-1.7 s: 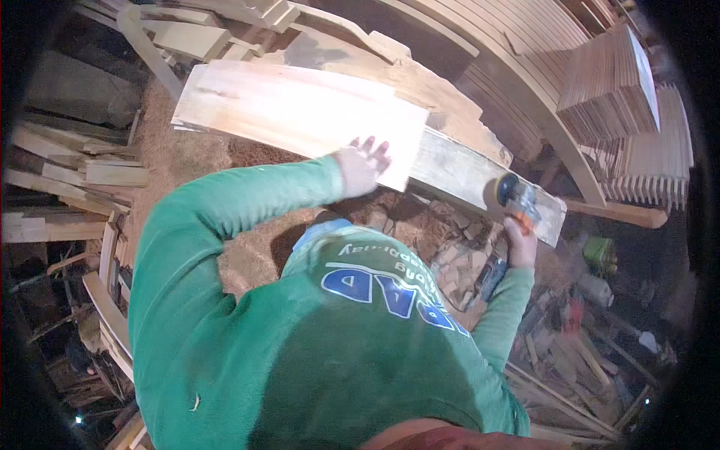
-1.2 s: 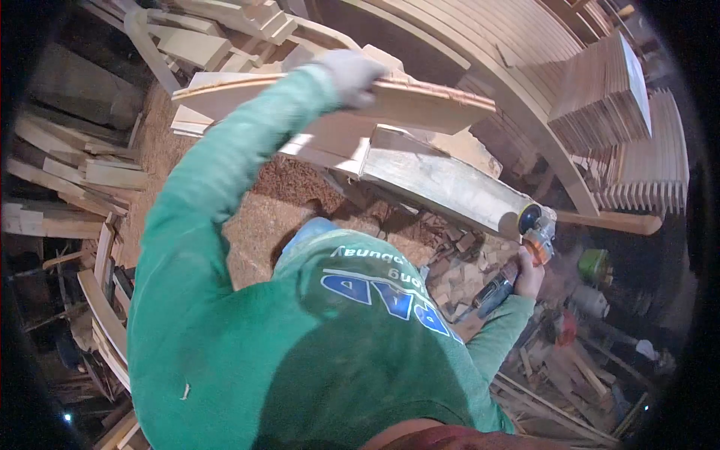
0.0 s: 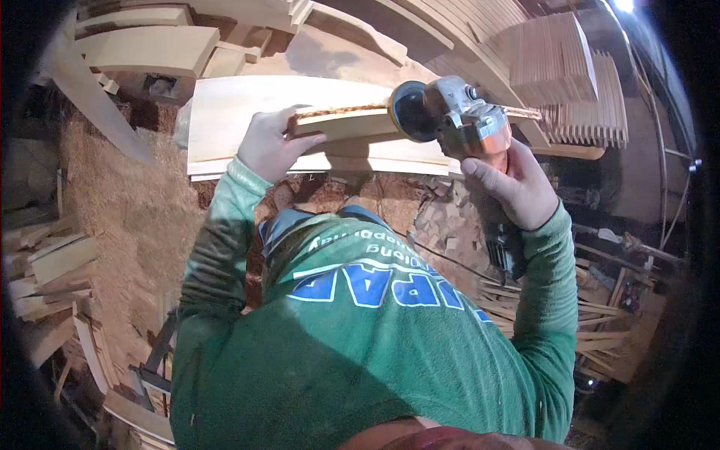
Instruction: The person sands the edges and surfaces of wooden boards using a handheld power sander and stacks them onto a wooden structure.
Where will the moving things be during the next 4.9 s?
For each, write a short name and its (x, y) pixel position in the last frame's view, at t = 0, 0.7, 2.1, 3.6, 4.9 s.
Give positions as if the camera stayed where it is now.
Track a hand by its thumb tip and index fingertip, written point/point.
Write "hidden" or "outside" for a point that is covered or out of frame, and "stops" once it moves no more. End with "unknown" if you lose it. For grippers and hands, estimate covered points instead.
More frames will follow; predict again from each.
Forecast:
orange and grey power sander: (481, 152) (394, 162) (549, 150) (526, 241) (515, 145)
pair of curved wooden boards: (377, 121) (453, 112) (398, 125) (445, 137) (401, 104)
left hand: (317, 139)/(313, 113) (316, 136)/(327, 120) (300, 152)/(293, 130) (470, 102)/(438, 88) (314, 114)/(305, 91)
right hand: (468, 166)/(467, 137) (380, 192)/(383, 135) (541, 154)/(535, 142) (525, 236)/(521, 232) (510, 153)/(503, 134)

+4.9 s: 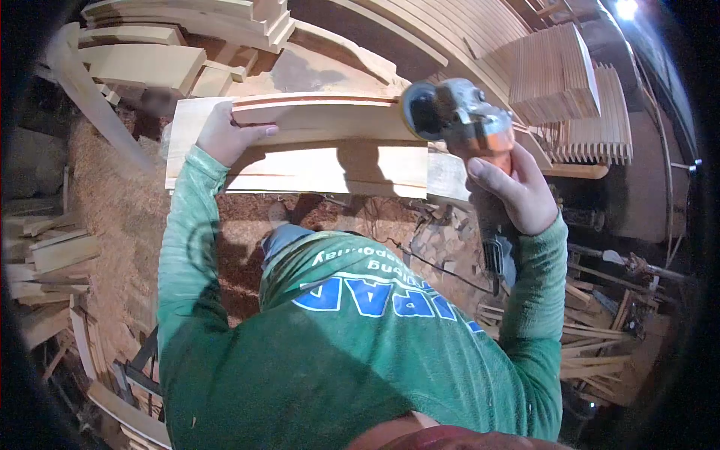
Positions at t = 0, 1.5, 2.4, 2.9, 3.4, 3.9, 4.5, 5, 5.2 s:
orange and grey power sander: (484, 155) (473, 143) (560, 166) (545, 214) (534, 220) (548, 175) (547, 166) (514, 216) (519, 211)
pair of curved wooden boards: (366, 118) (365, 124) (383, 124) (408, 119) (439, 119) (484, 151) (428, 139) (448, 124) (477, 127)
left hand: (275, 130)/(270, 107) (270, 139)/(265, 118) (252, 137)/(241, 109) (265, 119)/(253, 97) (394, 119)/(390, 89) (511, 190)/(521, 147) (498, 178)/(525, 154) (487, 143)/(500, 122) (488, 134)/(499, 117)
right hand: (474, 165)/(472, 144) (458, 157)/(464, 124) (553, 162)/(551, 165) (543, 208)/(536, 205) (538, 219)/(527, 210) (560, 164)/(552, 161) (555, 153)/(546, 152) (526, 219)/(519, 206) (527, 217)/(519, 203)

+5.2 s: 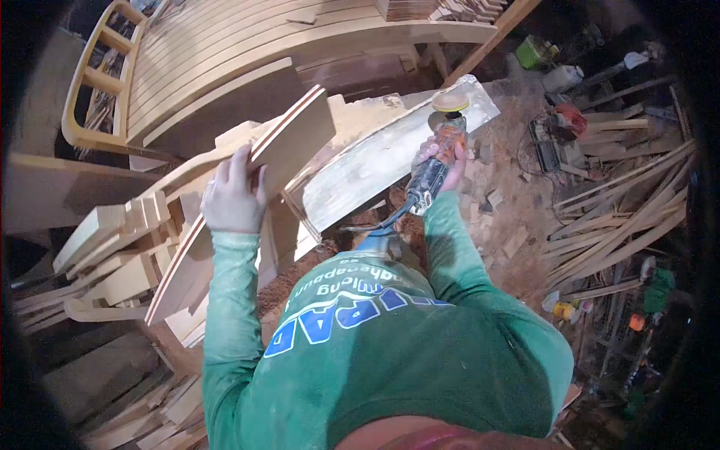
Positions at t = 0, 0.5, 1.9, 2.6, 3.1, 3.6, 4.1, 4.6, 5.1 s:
orange and grey power sander: (440, 152) (448, 127) (437, 117) stops
pair of curved wooden boards: (231, 197) (274, 164) (376, 126) outside outside outside outside outside outside
left hand: (262, 169)/(248, 147) (267, 167)/(254, 146) (248, 178)/(198, 139) (247, 176)/(225, 159) (284, 260)/(230, 247) (284, 259)/(228, 245) (283, 259)/(228, 245) (277, 261)/(226, 249) (397, 155)/(385, 141)
right hand: (462, 146)/(437, 140) (465, 123)/(439, 120) (424, 168)/(392, 136) outside outside outside outside outside (529, 103)/(531, 113)

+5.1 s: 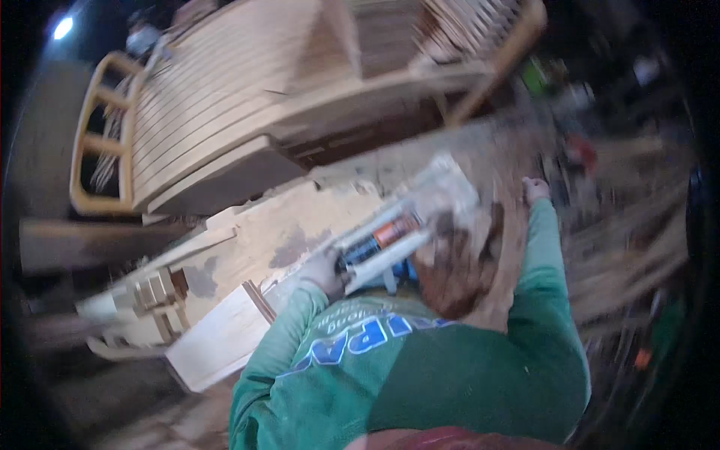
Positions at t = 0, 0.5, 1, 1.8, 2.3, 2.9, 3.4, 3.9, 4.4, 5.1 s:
orange and grey power sander: (388, 234) (399, 230) (420, 254) (402, 250) (318, 317) (313, 304) (305, 264) (306, 275) (304, 300) (305, 310)
left hand: (350, 275)/(342, 256) (382, 257)/(374, 222) (409, 296)/(409, 266) (271, 313)/(265, 302) (226, 318)/(214, 313) (222, 323)/(215, 320) (224, 320)/(215, 311) (228, 324)/(221, 315) stops
right hand: (523, 176)/(525, 186) (454, 353)/(449, 359) (471, 290)/(457, 278) (365, 292)/(372, 270) (307, 353)/(310, 322) (299, 341)/(301, 316) (290, 293)/(294, 278) (293, 306)/(298, 293) (294, 337)/(292, 315) (293, 348)/(292, 320)

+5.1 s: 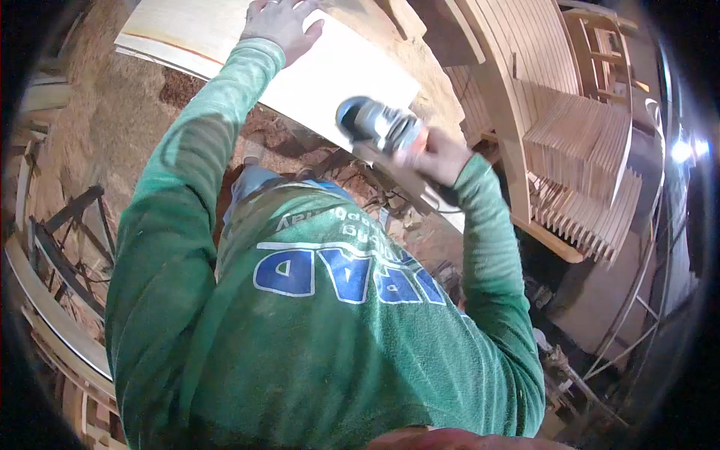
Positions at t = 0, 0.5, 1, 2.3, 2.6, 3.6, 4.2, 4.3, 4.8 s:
orange and grey power sander: (405, 139) (407, 148) (430, 112) (477, 213) (454, 212) (446, 154) (451, 115) (462, 101) (466, 97)
pale curved wooden board: (281, 62) (281, 62) (281, 62) (327, 45) (310, 63) (306, 58) stops
left hand: (319, 23)/(310, 7) (323, 24)/(313, 9) (318, 37)/(315, 14) (386, 15)/outside (356, 32)/(353, 16) (351, 28)/(341, 11) stops
right hand: (395, 155)/(398, 130) (397, 164)/(399, 143) (417, 118)/(422, 115) (496, 213)/(475, 203) (452, 218)/(445, 201) (438, 164)/(438, 152) (441, 118)/(443, 117) (449, 108)/(449, 112) (453, 100)/(454, 112)

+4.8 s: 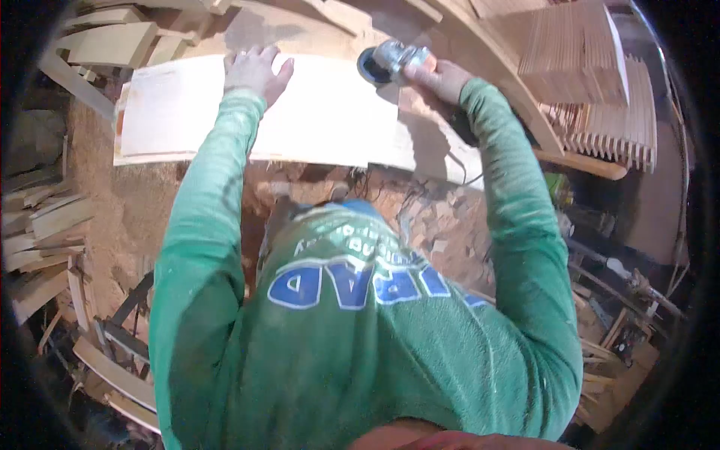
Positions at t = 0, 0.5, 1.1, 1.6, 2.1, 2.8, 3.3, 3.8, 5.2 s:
orange and grey power sander: (419, 67) (424, 77) (495, 167) (501, 156) (465, 141) (431, 101) (432, 130) (433, 84) (442, 93)
pale curved wooden board: (263, 106) (263, 106) (261, 83) (188, 88) (263, 104) (274, 106) stops
left hand: (288, 62)/(271, 53) (293, 63)/(274, 52) (297, 38)/(262, 23) (70, 66)/(98, 66) (212, 146)/(197, 170) (298, 55)/(277, 53) (299, 53)/(275, 50) (298, 53)/(277, 51) (309, 61)/(282, 53)
right hand: (405, 77)/(418, 86) (412, 81)/(423, 91) (508, 158)/(495, 150) (519, 150)/(494, 146) (465, 139)/(454, 139) (419, 110)/(426, 111) (423, 144)/(433, 140) (418, 90)/(430, 102) (429, 90)/(433, 99)

